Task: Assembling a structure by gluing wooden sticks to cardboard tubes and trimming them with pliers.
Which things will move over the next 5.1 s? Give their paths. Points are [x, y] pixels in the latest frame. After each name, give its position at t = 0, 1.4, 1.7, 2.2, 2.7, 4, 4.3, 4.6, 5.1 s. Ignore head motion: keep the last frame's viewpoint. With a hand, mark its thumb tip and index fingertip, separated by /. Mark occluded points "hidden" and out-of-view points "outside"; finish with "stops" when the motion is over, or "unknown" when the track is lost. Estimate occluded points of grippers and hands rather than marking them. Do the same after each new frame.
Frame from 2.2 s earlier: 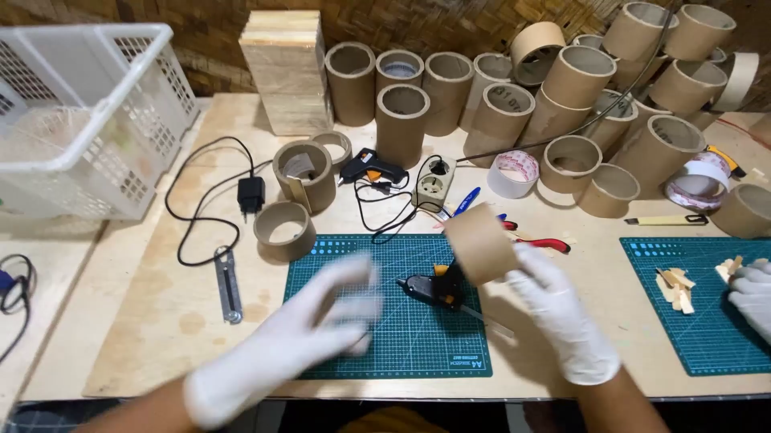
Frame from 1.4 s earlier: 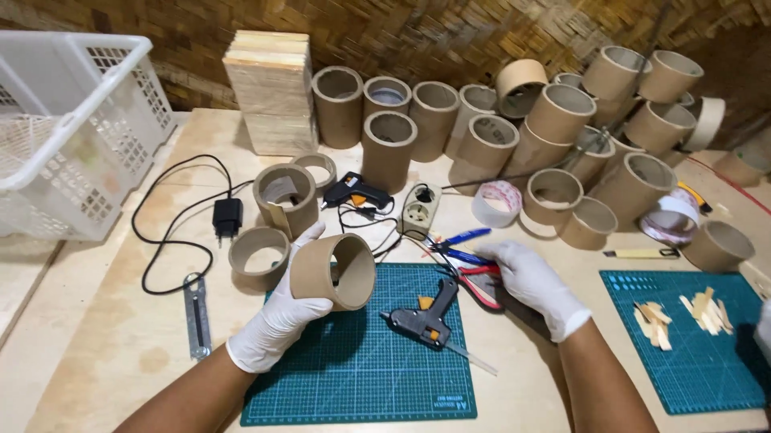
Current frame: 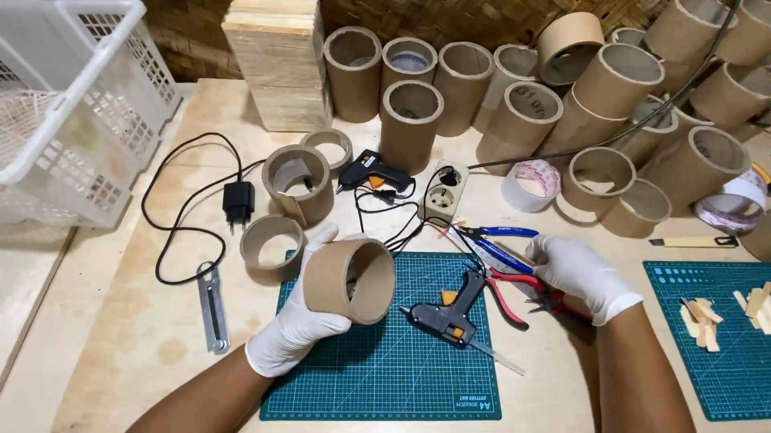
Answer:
short wide cardboard tube: [349, 280] [339, 278] [335, 275] [329, 262] [280, 260] [122, 246] [128, 241] [132, 242] [154, 242]
a few long wooden sticks: [513, 253] [528, 219] [528, 223] [511, 253] [555, 207] [706, 271] [744, 278] [734, 278] [704, 280]
left hand: [348, 334]/[329, 230] [331, 323]/[324, 224] [329, 313]/[317, 215] [322, 304]/[306, 208] [254, 274]/[254, 211] [67, 316]/[112, 198] [87, 308]/[124, 202] [91, 311]/[132, 201] [107, 309]/[146, 204]
right hand: [530, 278]/[529, 264] [538, 237]/[523, 222] [546, 240]/[530, 243] [527, 253]/[529, 262] [577, 225]/[565, 211] [733, 301]/[724, 287] outside [708, 264]/[716, 247] [572, 317]/[557, 277]

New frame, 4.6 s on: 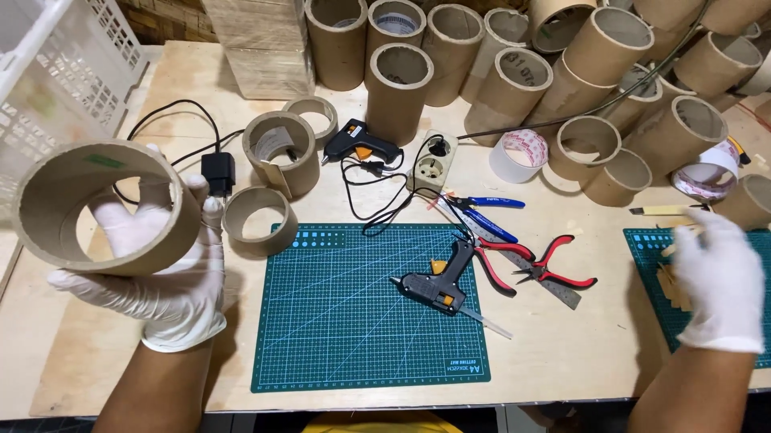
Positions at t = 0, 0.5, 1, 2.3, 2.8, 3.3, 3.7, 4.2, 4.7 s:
short wide cardboard tube: [106, 209] [131, 209] [138, 209] [212, 200] [264, 215] [249, 213] [246, 214] [246, 210] [195, 194]
red-handled pliers: [548, 269] [548, 271] [553, 289] [552, 300] stops
blue-handled cutters: [483, 210] [483, 210] [483, 210] [491, 186] [516, 204] stops
a few long wooden sticks: [703, 243] [676, 244] stops
flat wooden stick: hidden hidden hidden [460, 200] [468, 199] [655, 184] [668, 235] stops
short wooden stick offcut: hidden [571, 232] [571, 232] [571, 232] [571, 232] [571, 232] [571, 232] [565, 234] [553, 219]
left hand: [67, 279]/[103, 166] [84, 278]/[118, 170] [95, 279]/[122, 174] [178, 241]/[176, 181] [253, 269]/[221, 169] [236, 260]/[207, 169] [233, 260]/[202, 169] [234, 255]/[202, 164] [177, 247]/[188, 202]
right hand: [682, 229]/[689, 213] [555, 283]/[541, 245] [545, 314]/[545, 278] [490, 207]/[482, 200] [481, 212]/[476, 199] [686, 225]/[678, 212] [675, 223]/[686, 219] [570, 239]/[567, 229] [558, 225]/[559, 229]

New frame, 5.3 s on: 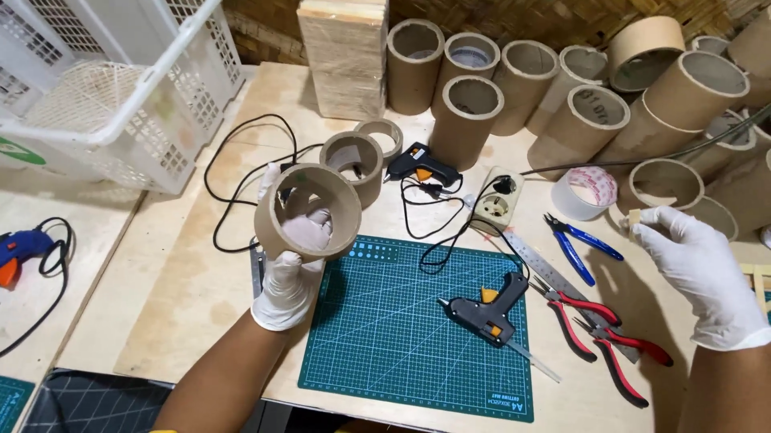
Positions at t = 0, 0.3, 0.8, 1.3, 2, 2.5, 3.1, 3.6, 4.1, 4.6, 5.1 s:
short wide cardboard tube: [308, 212] [310, 216] [320, 219] [401, 279] [379, 246] [246, 203] [231, 192] stops
short cardboard ring: [333, 234] [333, 234] [333, 234] [333, 234] [333, 234] [314, 235] [301, 216] [287, 221] stops
cardboard tube with glued sticks: [352, 165] [352, 165] [352, 165] [352, 165] [352, 165] [352, 165] [352, 165] [356, 175] [389, 250] [391, 258] [393, 254]
short wooden stick offcut: [632, 218] [635, 215] [541, 239] [547, 251] [556, 268] [580, 269] [612, 272] [615, 261] [586, 251] [593, 240] hidden
left hand: [294, 257]/[273, 172] [296, 258]/[274, 174] [306, 262]/[285, 176] [409, 312]/[411, 233] [393, 273]/[375, 213] [322, 268]/[320, 193] [334, 224]/[311, 166] [356, 185]/[345, 174] [385, 240]/[383, 220] [382, 246]/[385, 221] [385, 248]/[377, 235]
right hand: [632, 228]/[630, 226] [633, 223]/[629, 217] [549, 250]/[534, 225] [581, 265]/[561, 261] [564, 266]/[551, 266] [608, 267]/[583, 256] [620, 261]/[601, 257] [610, 250]/[594, 248] [580, 255]/[572, 216] [576, 250]/[577, 207] [583, 247]/[572, 219]

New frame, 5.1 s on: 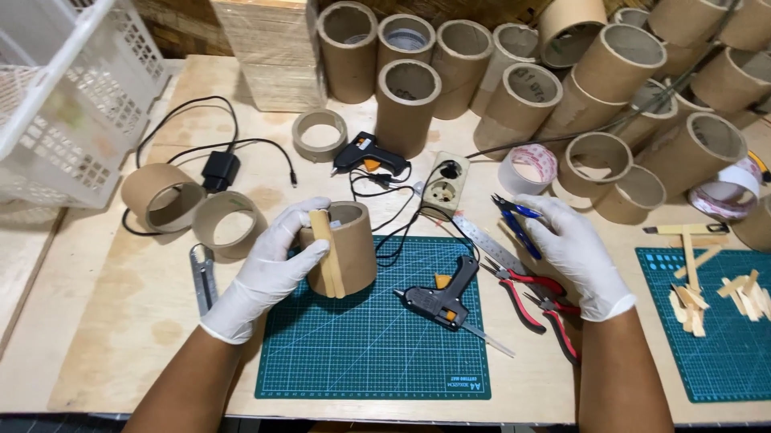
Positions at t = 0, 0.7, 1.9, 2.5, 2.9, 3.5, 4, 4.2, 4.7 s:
tall cardboard tube: [406, 106] [406, 106] [406, 106] [406, 106] [406, 106] [458, 98] stops
left hand: [330, 243]/[321, 230] [345, 261]/[336, 211] [357, 276]/[330, 209] [360, 278]/[334, 209] [350, 272]/[330, 208] [350, 270]/[331, 205] [356, 267]/[330, 201] [349, 266]/[325, 204] [349, 262]/[326, 202]
right hand: [526, 222]/[515, 196] [517, 231]/[509, 203] [512, 232]/[500, 213] [504, 244]/[488, 229] [450, 123]/[417, 95] [479, 106]/[465, 89] [475, 219]/[464, 213] [502, 370]/[464, 350] outside/[487, 375]

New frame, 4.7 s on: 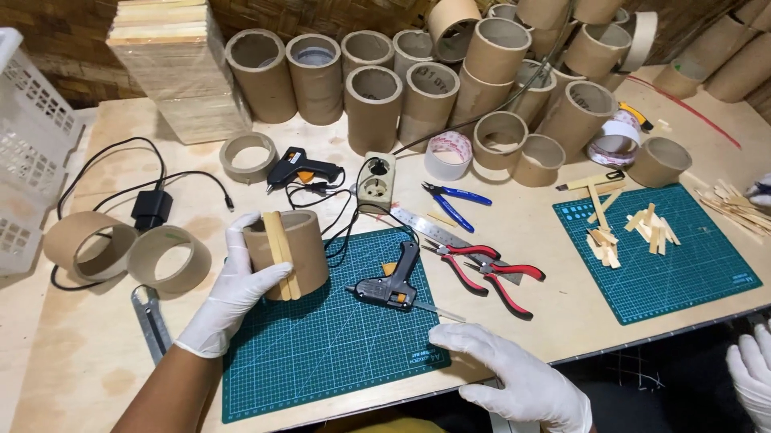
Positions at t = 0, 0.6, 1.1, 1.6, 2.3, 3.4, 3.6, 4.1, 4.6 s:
cardboard tube with glued sticks: [287, 254] [281, 251] [265, 239] [215, 223] [225, 226] [271, 236] stops
plastic-wrapped pack of wooden sticks: [169, 51] [169, 51] [169, 51] [169, 51] [169, 51] [169, 51] [169, 51] [163, 32] outside
left hand: [289, 266]/[259, 217] [278, 259]/[251, 217] [257, 256]/[222, 212] [220, 238]/[142, 213] [238, 243]/[159, 214] [212, 85]/[134, 42] [229, 63]/[131, 31] [219, 46]/[138, 27] [156, 7]/outside
right hand: [456, 387]/[431, 338] [442, 257]/[434, 248] [438, 212]/[427, 203] [458, 201]/[449, 195] [459, 202]/[444, 198] [471, 193]/[458, 185] [472, 193]/[462, 185] [477, 195]/[465, 186] [471, 199]/[464, 191]

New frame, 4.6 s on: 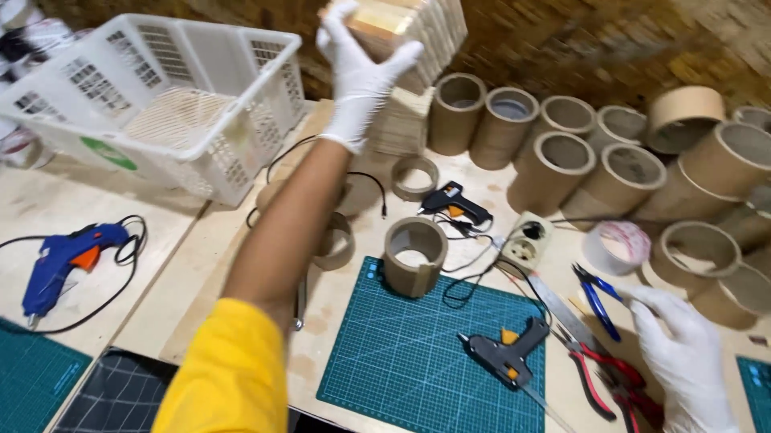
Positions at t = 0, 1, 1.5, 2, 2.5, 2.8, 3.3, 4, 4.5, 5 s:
plastic-wrapped pack of wooden sticks: [404, 34] [446, 407] [447, 378] [431, 382] [429, 369] [430, 369] [451, 367] stops
left hand: [419, 52]/[355, 10] outside/[420, 420] outside [418, 429]/[402, 381] outside/[421, 363] outside/[430, 368] [467, 420]/[470, 350] outside/[476, 358] outside/[488, 372] [474, 432]/[475, 382]
right hand: [635, 306]/[628, 294] outside/[492, 344] outside/[492, 399] [490, 408]/[485, 368] [488, 390]/[486, 397] [472, 378]/[468, 364] [483, 367]/[479, 375] [469, 390]/[488, 405] [486, 390]/[494, 395] [504, 419]/[479, 392]

